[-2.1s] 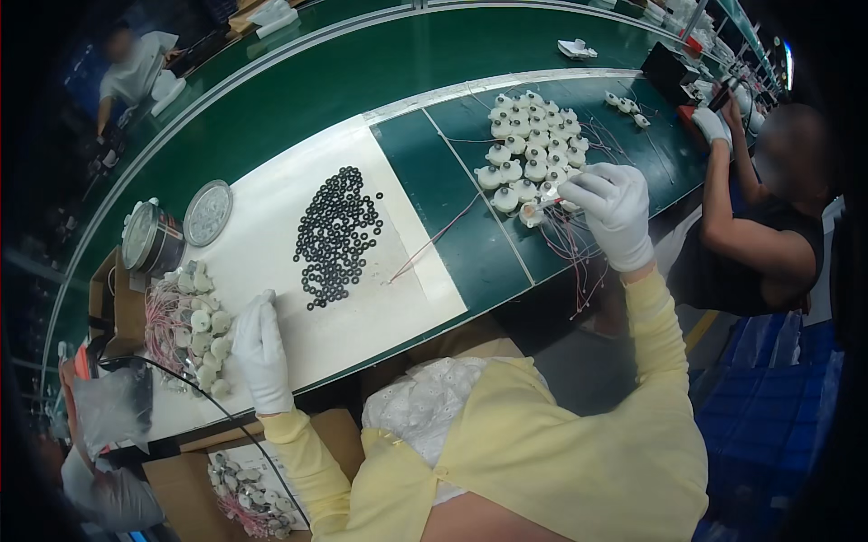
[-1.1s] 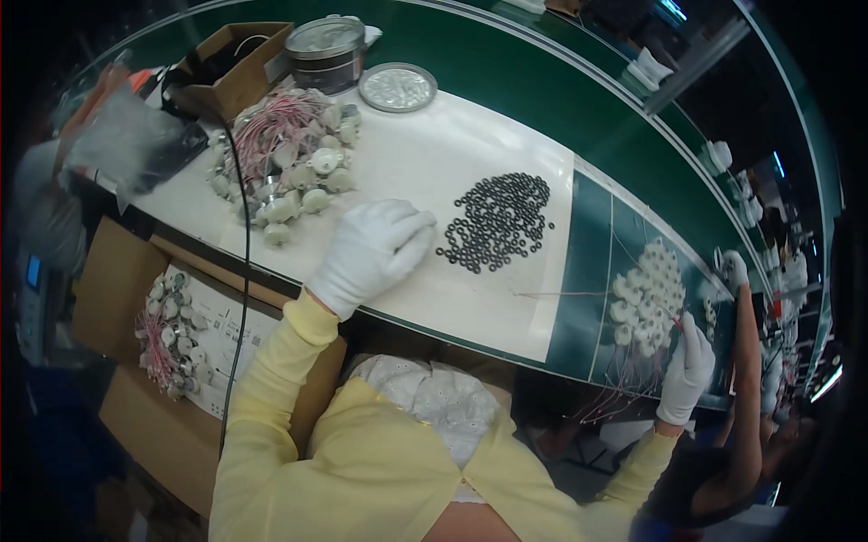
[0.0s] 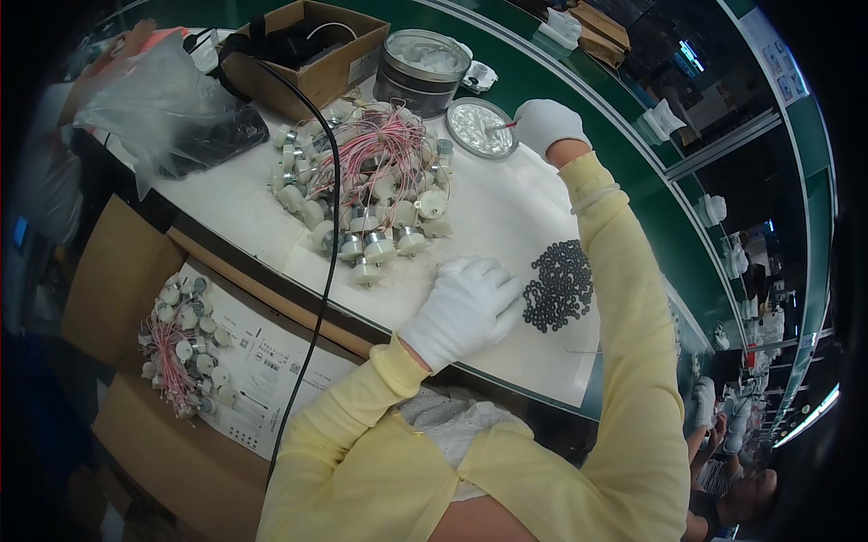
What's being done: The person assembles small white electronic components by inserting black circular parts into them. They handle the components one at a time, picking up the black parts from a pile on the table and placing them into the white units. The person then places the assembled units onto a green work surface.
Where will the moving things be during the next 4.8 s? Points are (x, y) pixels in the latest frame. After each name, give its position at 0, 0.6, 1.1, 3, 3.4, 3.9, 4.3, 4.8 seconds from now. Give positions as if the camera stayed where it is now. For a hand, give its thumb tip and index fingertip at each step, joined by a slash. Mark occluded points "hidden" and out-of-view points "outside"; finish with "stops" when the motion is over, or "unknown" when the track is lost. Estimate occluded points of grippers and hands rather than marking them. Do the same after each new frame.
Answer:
small red-handled brush: (505, 126) (532, 139) (694, 361) (659, 390) stops
left hand: (516, 301)/(513, 292) (517, 304)/(516, 293) (497, 296)/(505, 279) unknown
right hand: (519, 126)/(525, 128) (552, 133)/(550, 136) (715, 373)/(707, 356) (670, 406)/(670, 390) stops

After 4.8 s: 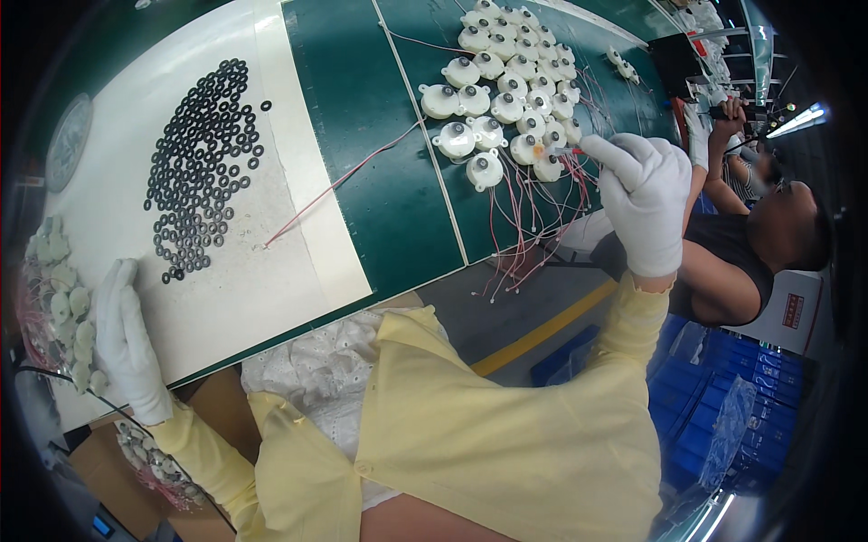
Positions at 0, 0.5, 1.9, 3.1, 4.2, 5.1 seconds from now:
small red-handled brush: (568, 150) (589, 158) (601, 178) hidden (51, 181) (51, 181)
white motor with black ring and pink wire: (438, 102) (438, 102) (438, 102) hidden (519, 128) (604, 122)
left hand: (124, 294)/(126, 267) (123, 292)/(125, 267) (103, 300)/(92, 269) (71, 154)/(65, 156) (428, 162)/(436, 72) (389, 117)/(382, 23)
right hand: (609, 165)/(592, 142) (629, 176)/(615, 154) (632, 198)/(626, 174) (317, 306)/(278, 297) (466, 196)/(468, 165) (341, 241)/(338, 178)

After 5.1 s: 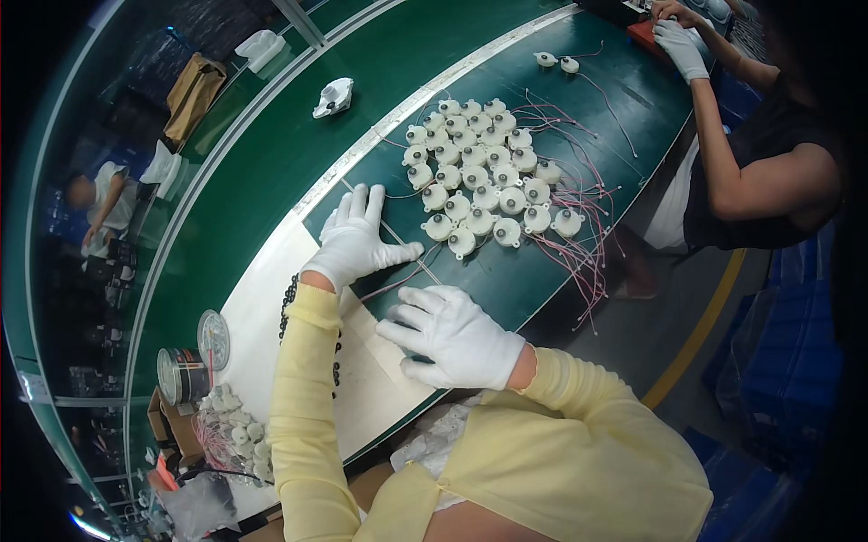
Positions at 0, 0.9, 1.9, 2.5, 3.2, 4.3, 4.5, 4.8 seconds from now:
batch of white motors with black rings: (481, 171) (503, 148) (494, 109) stops
white motor with black ring and pink wire: (461, 241) (461, 241) (435, 195) hidden hidden hidden hidden hidden
bundle of white motors with pink wires: (231, 434) (231, 434) (231, 434) (231, 434) (231, 434) (226, 424) (237, 419) (245, 419)
small yellow snips: hidden hidden hidden hidden hidden (173, 389) (187, 411) (222, 412)
left hand: (418, 255)/(374, 187) (470, 198)/(419, 137) (313, 412)/(277, 370) (228, 438)/(203, 438) (263, 457)/(238, 456) (197, 440)/(196, 428) (237, 436)/(228, 433) (249, 439)/(235, 440)
right hand: (408, 361)/(388, 324) (496, 263)/(475, 244) (439, 239)/(430, 229) (274, 328)/(233, 303) (195, 432)/(190, 422) (149, 395)/(130, 385) (189, 410)/(160, 421) (226, 429)/(211, 410)

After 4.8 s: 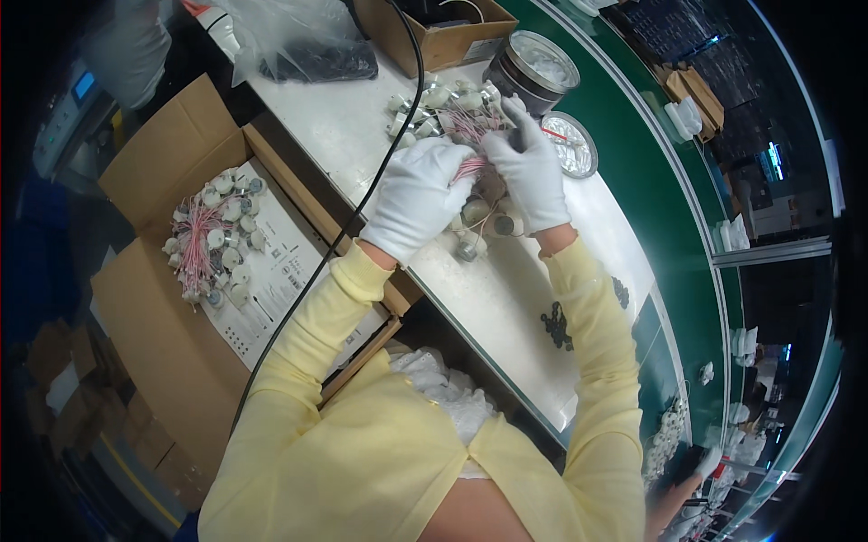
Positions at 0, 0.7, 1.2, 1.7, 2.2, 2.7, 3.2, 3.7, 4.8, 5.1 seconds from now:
bundle of white motors with pink wires: (473, 160) (480, 156) (479, 152) (480, 152) (478, 154) (480, 149) (482, 146) (477, 149) (495, 154) (495, 157)
small yellow snips: (505, 141) (509, 154) (501, 169) hidden hidden hidden hidden hidden hidden hidden
left hand: (464, 173)/(464, 151) (473, 173)/(471, 154) (474, 176)/(474, 158) (469, 184)/(474, 166) (474, 174)/(478, 162) (481, 168)/(476, 162) (478, 170)/(475, 165) (481, 174)/(478, 168) (489, 166)/(488, 166) (491, 166)/(490, 165)
right hand: (482, 139)/(494, 110) (505, 151)/(506, 162) (496, 148)/(502, 175) (502, 150)/(517, 183) (489, 170)/(527, 205) (507, 145)/(539, 198) (520, 142)/(543, 197) (514, 134)/(546, 186) (567, 147)/(594, 211) (595, 194)/(602, 236)

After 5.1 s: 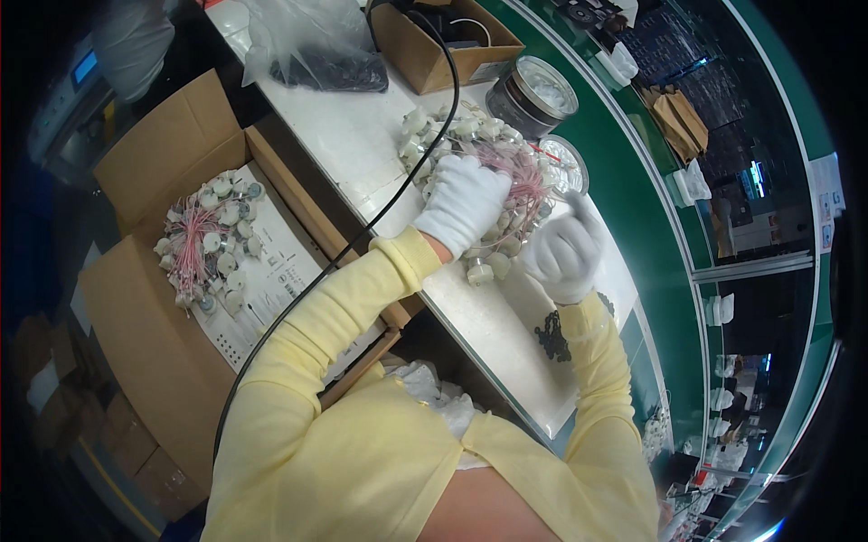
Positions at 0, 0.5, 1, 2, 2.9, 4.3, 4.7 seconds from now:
bundle of white motors with pink wires: (495, 176) (510, 180) (491, 176) (507, 192) (499, 180) hidden (770, 418)
left hand: (492, 185)/(492, 184) (495, 201)/(493, 184) (483, 199)/(473, 180) (654, 369)/(646, 357) (533, 396)/(534, 381) (781, 314)/(784, 290) (725, 488)/(763, 453)
right hand: (591, 217)/(596, 256) (576, 158)/(559, 171) (467, 115)/(477, 119) (471, 125)/(478, 127) (457, 126)/(463, 127) (633, 122)/(630, 107) (676, 367)/(680, 356)

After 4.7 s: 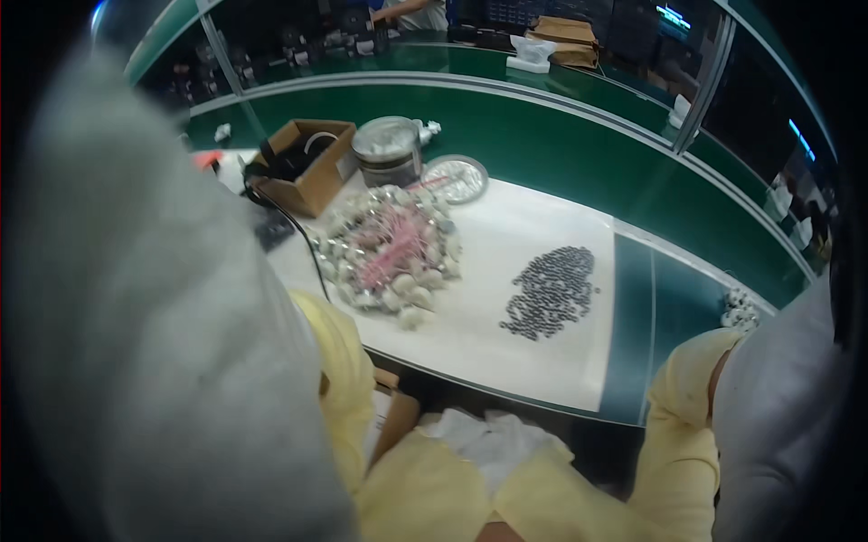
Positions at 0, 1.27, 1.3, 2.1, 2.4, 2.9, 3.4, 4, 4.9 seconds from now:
bundle of white motors with pink wires: (389, 248) (403, 241) (401, 242) (397, 242) (398, 246) (377, 251) (402, 232) (386, 238) (383, 242)
left hand: (584, 398)/(606, 280) (407, 256)/(392, 249) (407, 255)/(393, 250) (404, 222)/(394, 209) (407, 249)/(388, 200) (394, 245)/(384, 209) (390, 192)/(385, 179) (364, 218)/(356, 190) (404, 308)/(396, 271)
right hand: (694, 248)/(694, 234) (463, 279)/(468, 259) (458, 279)/(465, 263) (447, 233)/(450, 202) (418, 228)/(413, 201) (399, 230)/(388, 217) (419, 196)/(416, 202) (385, 222)/(391, 198) (441, 216)/(439, 212)

